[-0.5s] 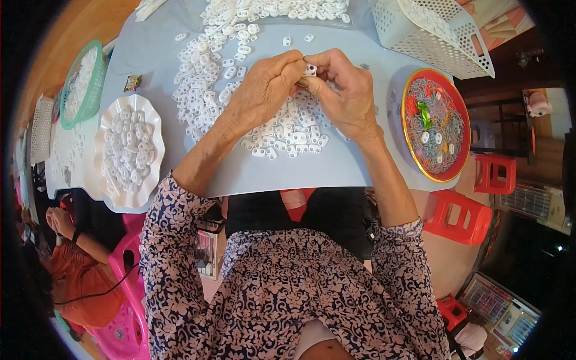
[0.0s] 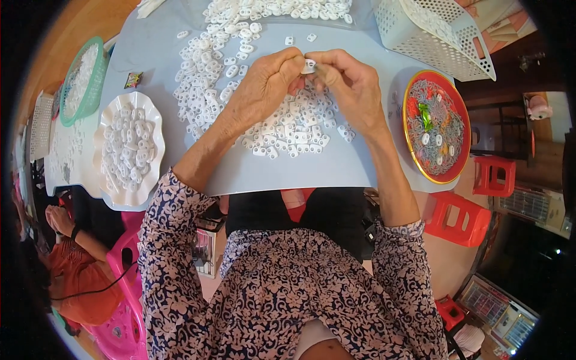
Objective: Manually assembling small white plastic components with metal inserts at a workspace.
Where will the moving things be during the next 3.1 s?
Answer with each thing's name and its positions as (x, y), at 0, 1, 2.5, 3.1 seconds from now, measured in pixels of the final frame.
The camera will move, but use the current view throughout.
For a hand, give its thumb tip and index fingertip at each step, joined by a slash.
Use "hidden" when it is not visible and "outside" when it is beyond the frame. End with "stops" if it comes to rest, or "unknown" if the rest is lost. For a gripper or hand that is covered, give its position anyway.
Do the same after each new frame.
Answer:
small white plastic piece with metal insert: (310, 66) (379, 28) hidden hidden
thin metal pin: hidden (286, 53) (293, 64) (287, 51)
left hand: (302, 59)/(300, 80) (240, 30)/(260, 42) (257, 33)/(272, 48) (281, 48)/(283, 53)
right hand: (313, 71)/(309, 66) (365, 13)/(361, 5) (300, 61)/(302, 55) (295, 42)/(293, 41)

